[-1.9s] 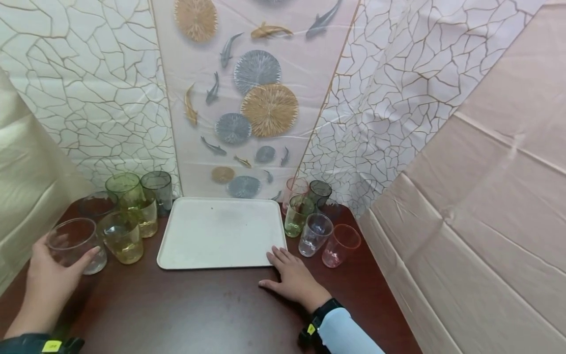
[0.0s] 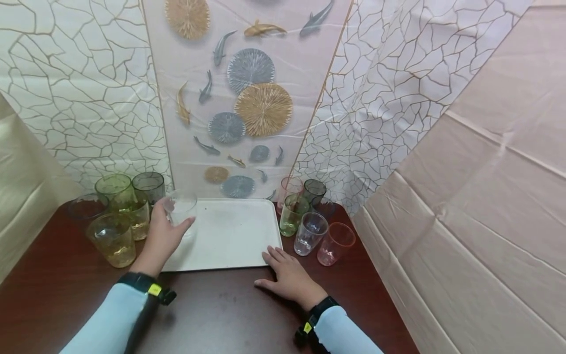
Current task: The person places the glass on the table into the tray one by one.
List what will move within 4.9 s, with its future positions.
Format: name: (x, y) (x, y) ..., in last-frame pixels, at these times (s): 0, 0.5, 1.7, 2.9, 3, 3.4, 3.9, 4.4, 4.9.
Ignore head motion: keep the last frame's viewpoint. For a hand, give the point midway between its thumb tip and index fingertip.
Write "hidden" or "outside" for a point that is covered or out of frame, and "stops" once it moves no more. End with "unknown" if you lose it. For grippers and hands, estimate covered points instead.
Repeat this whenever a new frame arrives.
clear glass mug: (181, 213) (187, 190) stops
yellow glass: (113, 241) (113, 241) (113, 241) (114, 240) (113, 241) (113, 240) (116, 241) (145, 228) (179, 207)
left hand: (186, 205) (192, 183) (190, 191) (116, 239) (118, 238) (117, 237) (122, 237) (154, 225) (181, 203)

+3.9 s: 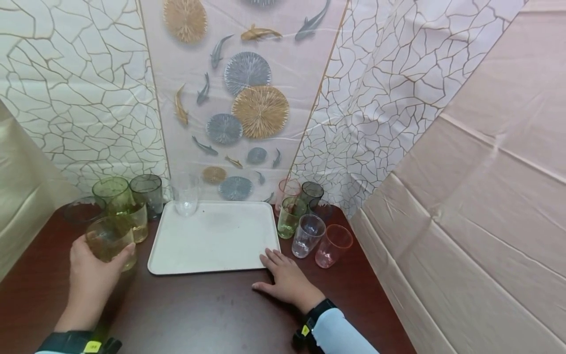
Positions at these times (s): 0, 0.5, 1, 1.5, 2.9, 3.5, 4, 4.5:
yellow glass: (112, 243) (142, 229) (176, 209) stops
wide blue glass: (83, 214) (83, 214) (83, 214) (83, 214) (83, 214) (86, 222) (87, 232) (134, 234)
left hand: (119, 239) (151, 227) (179, 205) (182, 206) (86, 221) (93, 214) (90, 224) (138, 226)

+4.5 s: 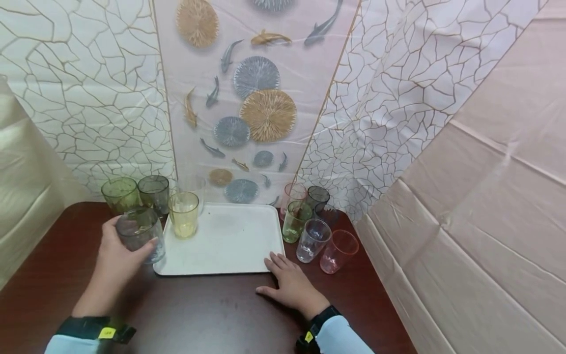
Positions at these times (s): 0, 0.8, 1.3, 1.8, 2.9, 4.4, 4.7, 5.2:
wide blue glass: (142, 234) (175, 242) stops
pink glass: (339, 252) (339, 252) (339, 252) (339, 252) (339, 252) (321, 264) (282, 244) (238, 210)
left hand: (146, 226) (180, 234) (180, 234) (177, 255) stops

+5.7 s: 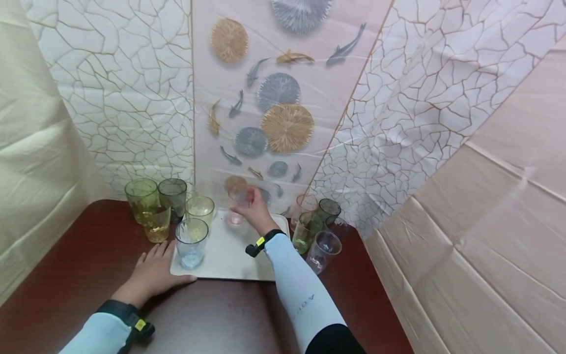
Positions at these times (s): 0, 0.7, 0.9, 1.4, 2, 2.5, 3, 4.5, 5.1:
clear glass: (323, 252) (323, 252) (323, 252) (323, 252) (323, 252) (323, 252) (323, 251) (240, 218) (229, 221)
right hand: (246, 196) (241, 196) (241, 197) (256, 223) (298, 270) (334, 263) (330, 245) (249, 213) (235, 214)

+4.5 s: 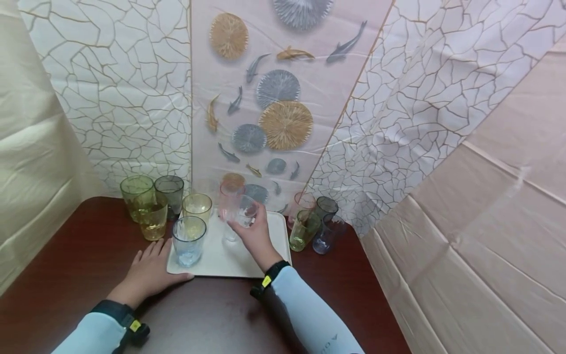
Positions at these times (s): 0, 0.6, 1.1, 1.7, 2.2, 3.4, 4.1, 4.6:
clear glass: (239, 216) (227, 219) (225, 218) (226, 213) stops
blue glass: (326, 236) (326, 236) (326, 236) (326, 236) (326, 236) (331, 233) (334, 240) (304, 249)
right hand: (247, 210) (233, 212) (233, 213) (254, 230) (292, 254) (338, 226) (340, 234) (308, 242)

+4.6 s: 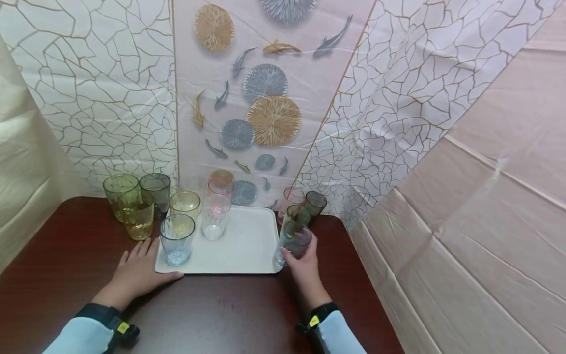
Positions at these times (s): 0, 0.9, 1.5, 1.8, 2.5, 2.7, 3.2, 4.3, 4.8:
blue glass: (294, 244) (221, 233) (213, 239) stops
green glass: (295, 218) (295, 218) (295, 218) (295, 218) (295, 218) (295, 218) (294, 223) (286, 217) (256, 198)
right hand: (298, 237) (226, 228) (220, 233) (219, 233) (274, 235) (296, 233) (302, 221) (293, 212) (264, 196)

